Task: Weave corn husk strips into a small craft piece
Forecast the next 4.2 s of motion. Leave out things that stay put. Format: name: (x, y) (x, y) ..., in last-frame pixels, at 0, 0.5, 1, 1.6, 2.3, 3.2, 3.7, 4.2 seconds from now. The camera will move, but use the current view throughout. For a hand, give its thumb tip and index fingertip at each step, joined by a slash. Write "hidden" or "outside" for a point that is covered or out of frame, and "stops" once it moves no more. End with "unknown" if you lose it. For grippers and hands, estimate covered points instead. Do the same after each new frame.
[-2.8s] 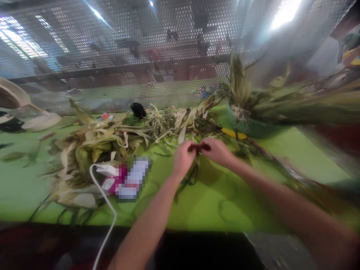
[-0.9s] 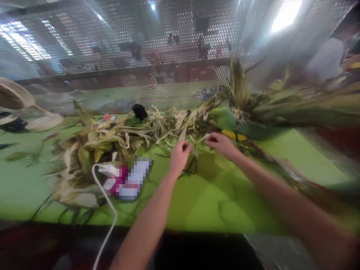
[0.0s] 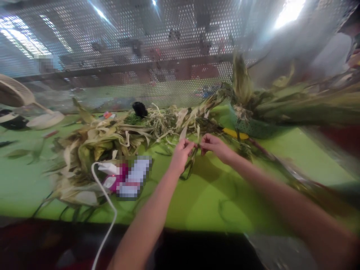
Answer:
yellow-handled scissors: (308, 186) (308, 186) (308, 186) (308, 186) (308, 186) (308, 188) (312, 185) (275, 202)
right hand: (199, 145)/(203, 145) (198, 147)/(202, 147) (199, 148)/(201, 147) (201, 145)/(203, 144) (203, 143)/(205, 142) (291, 170)/(287, 168) (311, 187)/(312, 174) (266, 201)/(251, 183)

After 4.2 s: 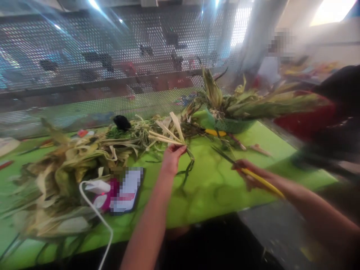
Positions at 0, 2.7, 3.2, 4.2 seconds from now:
woven corn husk strip piece: (182, 144) (167, 137) (159, 137) (165, 138)
yellow-handled scissors: (249, 173) (269, 160) stops
left hand: (186, 147)/(183, 145) (170, 140)/(166, 140) (162, 139)/(158, 139) (167, 140)/(164, 139)
right hand: (244, 176)/(233, 167) (221, 152)/(218, 148) (187, 162)/(181, 158) (217, 153)/(212, 145)

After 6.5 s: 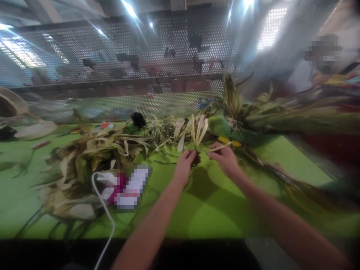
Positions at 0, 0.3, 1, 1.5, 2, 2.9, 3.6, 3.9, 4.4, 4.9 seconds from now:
woven corn husk strip piece: (197, 144) (199, 147) (201, 151) (201, 150) (205, 152) (205, 154) (207, 153) (206, 152) (205, 152) (201, 152)
left hand: (197, 152)/(197, 155) (197, 152)/(197, 155) (199, 156)/(198, 160) (200, 155)/(200, 157) (201, 157)/(201, 157) (201, 155)/(200, 157) (204, 157)/(203, 159) (203, 156)/(202, 157) (202, 155)/(201, 155) (200, 155)/(197, 154)
right hand: (207, 153)/(210, 154) (212, 147)/(216, 143) (204, 157)/(204, 158) (206, 153)/(204, 150) (205, 149)/(208, 150) (208, 153)/(209, 154) (211, 152)/(209, 152) (210, 152)/(209, 153) (208, 153)/(208, 153) (207, 153)/(208, 154)

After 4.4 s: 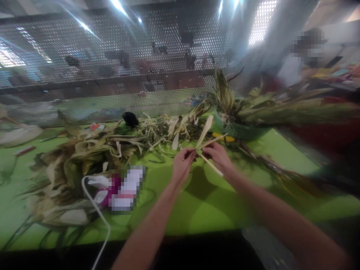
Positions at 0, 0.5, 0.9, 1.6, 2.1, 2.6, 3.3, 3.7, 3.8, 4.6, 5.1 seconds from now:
woven corn husk strip piece: (200, 149) (196, 149) (195, 148) (201, 152) (196, 148) (194, 150) (192, 149) (192, 149) (195, 148) (198, 149) (198, 151)
left hand: (196, 152)/(195, 151) (195, 152)/(192, 151) (195, 153)/(192, 150) (201, 157)/(200, 157) (198, 154)/(194, 153) (198, 154)/(194, 152) (197, 154)/(191, 150) (195, 153)/(191, 151) (197, 154)/(193, 152) (197, 153)/(195, 152) (199, 153)/(196, 150)
right hand: (202, 149)/(202, 149) (201, 150)/(203, 150) (202, 149)/(203, 149) (202, 149)/(201, 151) (201, 150)/(199, 145) (200, 152)/(194, 150) (200, 152)/(194, 145) (199, 153)/(198, 148) (200, 151)/(198, 146) (200, 148)/(204, 151) (201, 150)/(204, 150)

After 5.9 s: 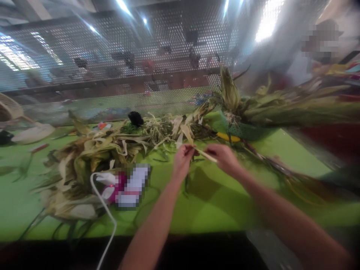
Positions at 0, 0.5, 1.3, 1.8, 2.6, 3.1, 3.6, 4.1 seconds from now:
woven corn husk strip piece: (195, 149) (199, 153) (191, 149) (198, 152) (191, 155) (191, 158) (196, 154) (198, 152)
left hand: (196, 149)/(195, 147) (201, 154)/(201, 152) (197, 150)/(193, 146) (201, 158)/(201, 156) (194, 149)/(195, 147) (194, 149)/(193, 146) (193, 148)/(197, 148) (197, 150)/(196, 150)
right hand: (203, 153)/(204, 157) (202, 155)/(198, 153) (204, 152)/(198, 151) (205, 148)/(206, 150) (203, 156)/(201, 156) (198, 168)/(192, 167) (201, 157)/(201, 156) (205, 151)/(205, 150)

